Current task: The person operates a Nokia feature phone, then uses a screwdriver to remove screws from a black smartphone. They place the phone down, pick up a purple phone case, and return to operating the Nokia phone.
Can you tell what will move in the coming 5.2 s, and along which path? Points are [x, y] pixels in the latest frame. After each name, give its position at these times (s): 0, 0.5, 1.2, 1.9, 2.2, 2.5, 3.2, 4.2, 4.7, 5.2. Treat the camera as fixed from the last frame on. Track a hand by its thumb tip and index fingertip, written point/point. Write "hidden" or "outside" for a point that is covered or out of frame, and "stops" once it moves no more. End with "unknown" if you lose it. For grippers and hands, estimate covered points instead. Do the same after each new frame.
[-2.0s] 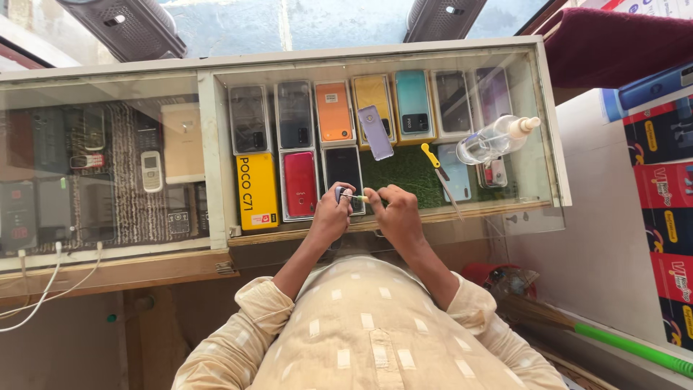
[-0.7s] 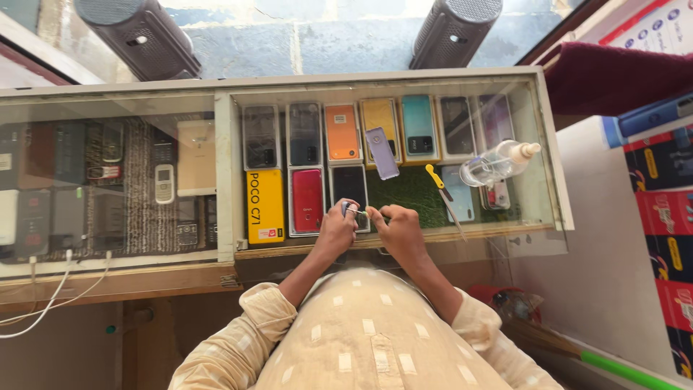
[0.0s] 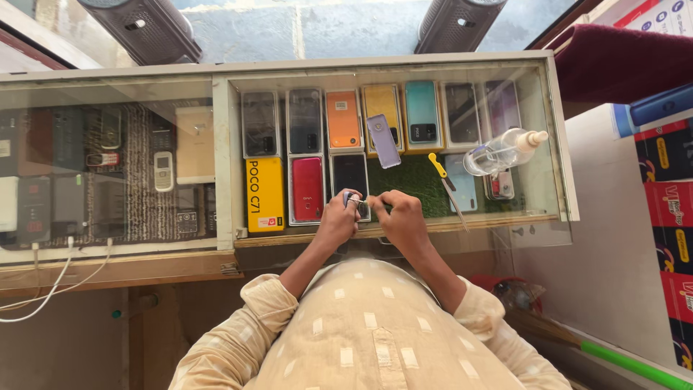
Nokia feature phone: [350, 200] [351, 204] [325, 195] [342, 183] [345, 187] [347, 188] [338, 190] [347, 196] stops
small green screwdriver: [377, 203] [378, 206] [374, 191] [374, 182] [374, 190] [380, 190] [387, 205] stops
left hand: [357, 198]/[361, 199] [359, 198]/[360, 208] [324, 208]/[329, 192] [338, 178]/[355, 167] [338, 180]/[358, 171] [336, 179]/[360, 172] [321, 179]/[352, 171] [350, 189]/[360, 195] [357, 194]/[362, 193] [355, 194]/[360, 195]
right hand: [370, 203]/[376, 202] [376, 204]/[378, 203] [371, 195]/[376, 192] [361, 184]/[362, 184] [363, 187]/[365, 184] [368, 189]/[367, 185] [386, 206]/[390, 200] [375, 208]/[386, 208] stops

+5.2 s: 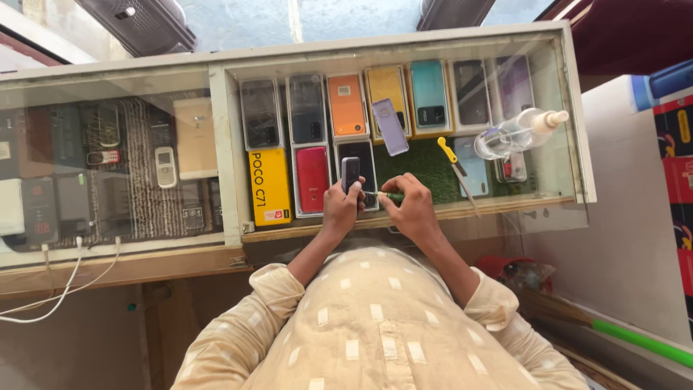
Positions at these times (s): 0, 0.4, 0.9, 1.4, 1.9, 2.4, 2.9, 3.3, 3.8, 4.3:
Nokia feature phone: [351, 181] [353, 177] [355, 175] [358, 172] [332, 173] [335, 165] [351, 154] [353, 155] [377, 163] [361, 156]
small green screwdriver: [387, 195] [387, 192] [388, 191] [392, 190] [411, 179] [438, 164] stops
purple phone back cover: [390, 127] [390, 127] [390, 127] [390, 127] [390, 127] [351, 145] [351, 151] [352, 155] [373, 168] [360, 159]
left hand: [358, 181]/[363, 182] [359, 179]/[363, 180] [362, 176]/[366, 177] [363, 173]/[367, 175] [320, 158]/[346, 155] [310, 147]/[340, 135] [337, 138]/[356, 120] [348, 142]/[366, 117] [333, 150]/[353, 137] [320, 153]/[329, 139]
right hand: [380, 195]/[388, 192] [381, 189]/[392, 193] [385, 187]/[392, 189] [391, 184]/[394, 183] [403, 151]/[416, 134] [361, 156]/[366, 125] [357, 178]/[357, 144] [372, 170]/[373, 152] [374, 171]/[383, 154] [382, 170]/[390, 146]

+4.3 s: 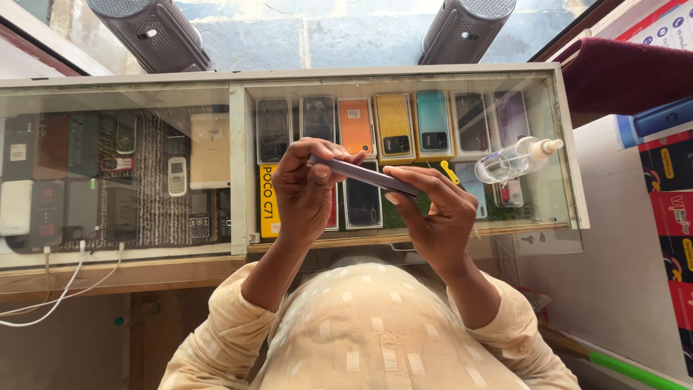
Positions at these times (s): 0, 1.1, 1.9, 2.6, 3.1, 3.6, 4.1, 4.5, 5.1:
Nokia feature phone: [365, 175] [370, 172] [377, 170] [373, 168] [358, 164] [358, 163] [353, 161] [349, 159] [347, 156]
left hand: [327, 171]/[335, 158] [334, 144]/[352, 159] [370, 179]/[376, 164] [367, 188]/[365, 155] [355, 187]/[352, 149] [350, 192]/[346, 148] [346, 192]/[345, 146] [347, 191]/[342, 146] [346, 194]/[336, 140]
right hand: [384, 190]/[393, 168] [386, 184]/[388, 165] [389, 183]/[380, 170] [377, 185]/[374, 163] [365, 183]/[358, 155] [371, 182]/[355, 152] [358, 188]/[350, 153] [367, 181]/[349, 146] [361, 184]/[344, 145]

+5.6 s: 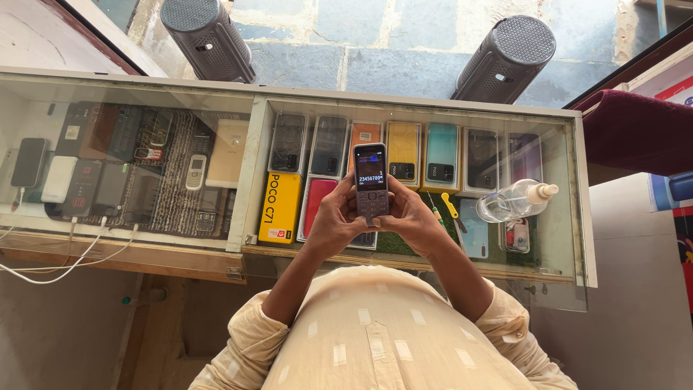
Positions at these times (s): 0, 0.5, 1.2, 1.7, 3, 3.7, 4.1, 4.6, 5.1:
Nokia feature phone: [371, 185] [370, 190] [383, 193] [383, 190] [374, 188] stops
left hand: [372, 221]/[363, 166] [361, 198]/[361, 172] [378, 204]/[376, 174] [379, 202]/[376, 172] [372, 202]/[367, 171] [372, 196]/[368, 174] [371, 196]/[368, 175] [367, 196]/[368, 170] [363, 200]/[364, 171]
right hand: [374, 223]/[366, 179] [383, 226]/[372, 176] [398, 202]/[383, 184] [387, 203]/[380, 184] [380, 202]/[373, 183] [376, 203]/[370, 184] [382, 197]/[372, 183] [387, 194]/[374, 180] [383, 201]/[372, 183]

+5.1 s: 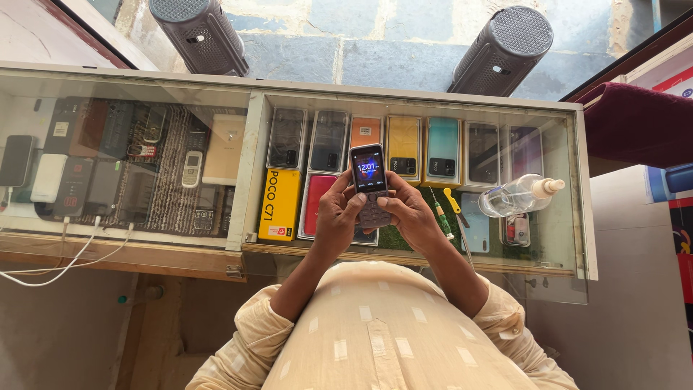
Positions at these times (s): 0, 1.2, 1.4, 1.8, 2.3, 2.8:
left hand: [361, 195]/[362, 166] [365, 204]/[364, 166] [364, 203]/[363, 164] [365, 205]/[363, 166] [367, 201]/[368, 173] [340, 172]/[337, 142]
right hand: [381, 196]/[370, 179] [387, 198]/[372, 178] [388, 197]/[372, 176] [386, 200]/[373, 180] [382, 208]/[372, 183] [388, 199]/[395, 183]

